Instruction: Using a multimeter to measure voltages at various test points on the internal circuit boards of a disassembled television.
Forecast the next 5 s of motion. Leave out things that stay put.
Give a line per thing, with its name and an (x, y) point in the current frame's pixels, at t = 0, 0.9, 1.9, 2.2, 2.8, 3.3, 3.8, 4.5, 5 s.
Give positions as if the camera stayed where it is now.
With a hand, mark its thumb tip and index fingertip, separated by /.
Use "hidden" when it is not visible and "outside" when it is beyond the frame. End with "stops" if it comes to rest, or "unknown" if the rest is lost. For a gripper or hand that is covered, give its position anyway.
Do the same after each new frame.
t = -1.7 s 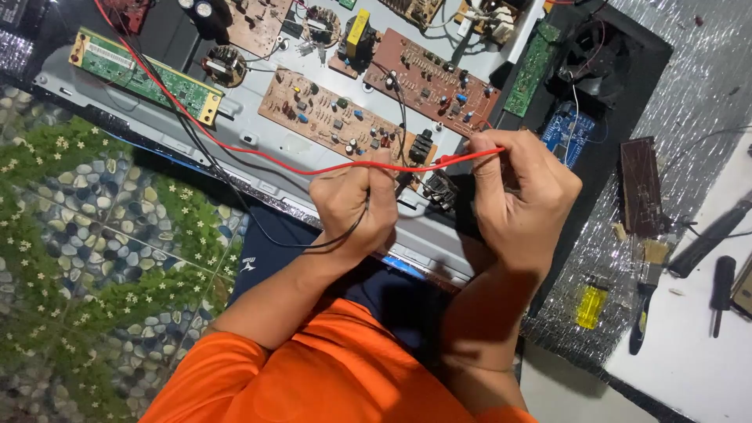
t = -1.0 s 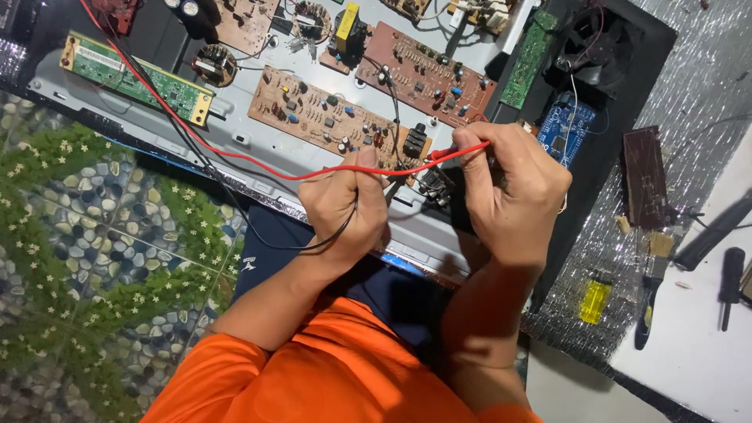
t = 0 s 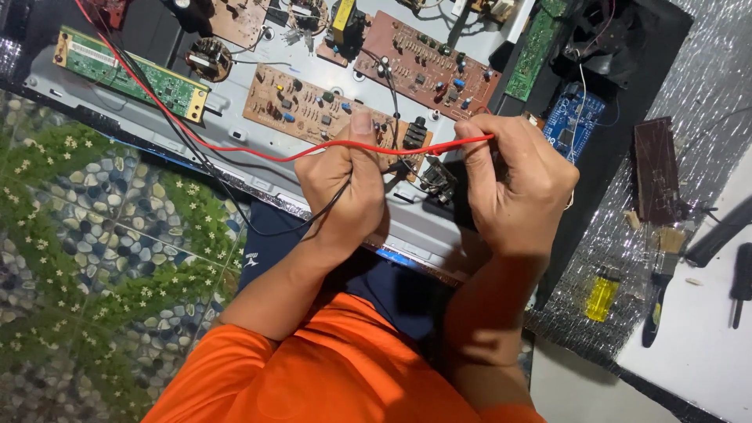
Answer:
left hand: (366, 122)/(383, 161) (369, 114)/(378, 156) (376, 110)/(388, 137) (376, 110)/(386, 142) stops

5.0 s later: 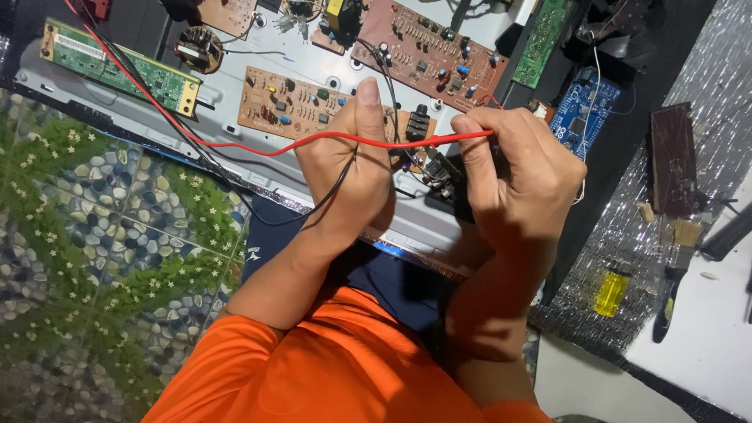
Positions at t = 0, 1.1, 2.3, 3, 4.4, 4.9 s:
left hand: (370, 95)/(385, 132) (372, 95)/(382, 137) (372, 97)/(384, 134) (374, 104)/(387, 110) (374, 100)/(387, 128) (375, 102)/(389, 118)

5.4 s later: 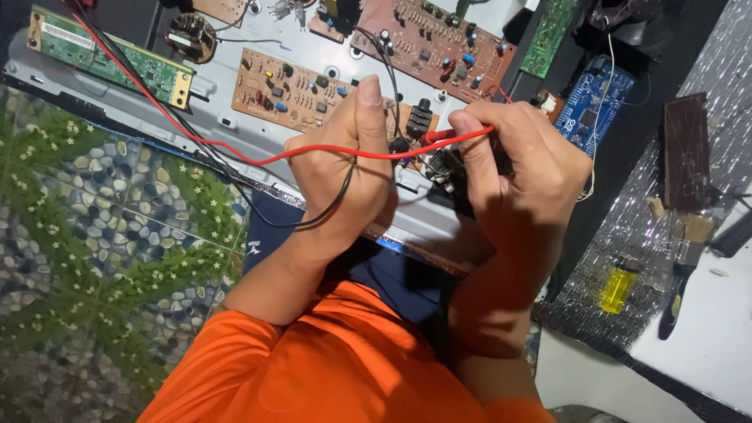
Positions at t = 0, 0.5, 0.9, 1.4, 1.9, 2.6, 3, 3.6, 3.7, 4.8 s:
black multimeter probe: (397, 147) (396, 147) (387, 146) (388, 144) (386, 151) (387, 148) (390, 147) (385, 146) (386, 145) (367, 156)
left hand: (368, 92)/(383, 112) (366, 91)/(381, 121) (353, 87)/(369, 130) (362, 87)/(378, 99) (359, 82)/(372, 129) (362, 80)/(375, 127) (368, 81)/(375, 128) (362, 82)/(370, 129) (362, 78)/(376, 119) (346, 101)/(353, 156)
right hand: (458, 114)/(462, 113) (461, 115)/(462, 113) (460, 113)/(462, 115) (466, 117)/(463, 116) (458, 116)/(460, 110) (458, 112)/(461, 107) (461, 112)/(461, 105) (458, 110)/(461, 109) (459, 111)/(462, 109) (474, 112)/(469, 122)

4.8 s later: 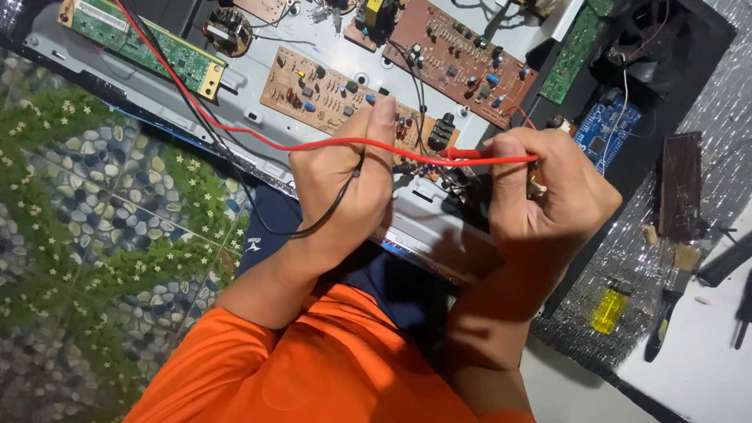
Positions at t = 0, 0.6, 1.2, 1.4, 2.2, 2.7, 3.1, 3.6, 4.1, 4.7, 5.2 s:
red multimeter probe: (476, 154) (472, 162) (467, 160) (467, 159) (459, 165) (453, 163) (452, 162) (452, 163) (454, 164) (453, 165) (479, 165)
black multimeter probe: (397, 165) (368, 164) (374, 166) (374, 164) (401, 170) (403, 172) (401, 172) (402, 173) (403, 172) (401, 174) (407, 181)
left hand: (386, 110)/(382, 163) (394, 111)/(394, 149) (401, 108)/(395, 153) (400, 109)/(400, 144) (387, 117)/(396, 142) (386, 122)/(396, 143) (386, 122)/(397, 131) (386, 122)/(400, 120) (390, 122)/(399, 117) (387, 124)/(397, 139) (395, 128)/(400, 165)
right hand: (500, 133)/(493, 141) (483, 139)/(483, 144) (475, 139)/(477, 140) (477, 138)/(478, 139) (470, 147)/(471, 158) (460, 148)/(467, 153) (464, 146)/(467, 152) (464, 146)/(468, 152) (465, 147)/(468, 152) (466, 149)/(471, 152) (501, 140)/(496, 151)

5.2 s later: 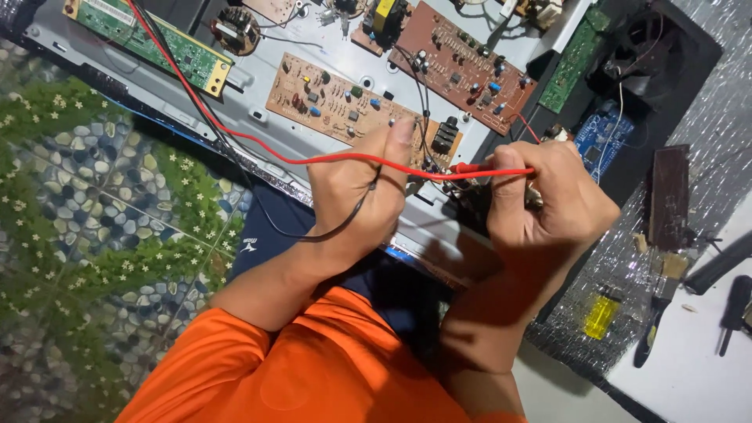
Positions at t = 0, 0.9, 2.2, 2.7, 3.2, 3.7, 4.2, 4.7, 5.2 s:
red multimeter probe: (479, 168) (479, 160) (489, 105) (492, 84) (489, 79) (487, 82) (488, 91) (497, 114) (514, 89)
black multimeter probe: (411, 181) (421, 174) (439, 140) (442, 111) (403, 131) (405, 131) (384, 139) (361, 155) (349, 130)
left hand: (402, 130)/(404, 166) (408, 129)/(418, 137) (423, 114)/(424, 116) (425, 103)/(417, 118) (436, 103)/(418, 116) (433, 104)/(424, 99) (413, 110)/(398, 129) (392, 108)/(382, 140) (376, 78)/(365, 107)
right hand: (501, 144)/(495, 155) (498, 134)/(500, 133) (492, 104)/(496, 91) (498, 82)/(503, 63) (492, 78)/(500, 59) (488, 87)/(493, 67) (487, 85)/(492, 77) (501, 101)/(501, 101) (534, 94)/(536, 84)

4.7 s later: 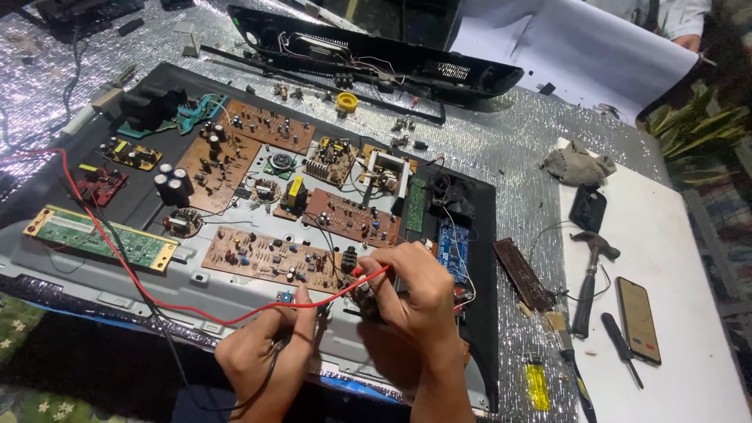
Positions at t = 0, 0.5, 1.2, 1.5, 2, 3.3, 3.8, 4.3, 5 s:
red multimeter probe: (365, 271) (369, 258) (383, 244) (376, 242) (398, 215) (395, 229) stops
black multimeter probe: (282, 338) (271, 319) (260, 299) (257, 282) (314, 231) (347, 227) stops
left hand: (302, 296)/(298, 323) (288, 278)/(282, 299) (279, 250)/(283, 289) (272, 233)/(274, 272) (329, 195)/(331, 227) (358, 210)/(351, 240) (363, 208)/(356, 236) stops
right hand: (364, 264)/(365, 265) (379, 258)/(378, 253) (399, 227)/(389, 231) (389, 223)/(384, 231) (409, 183)/(406, 201) (403, 206)/(403, 221) stops

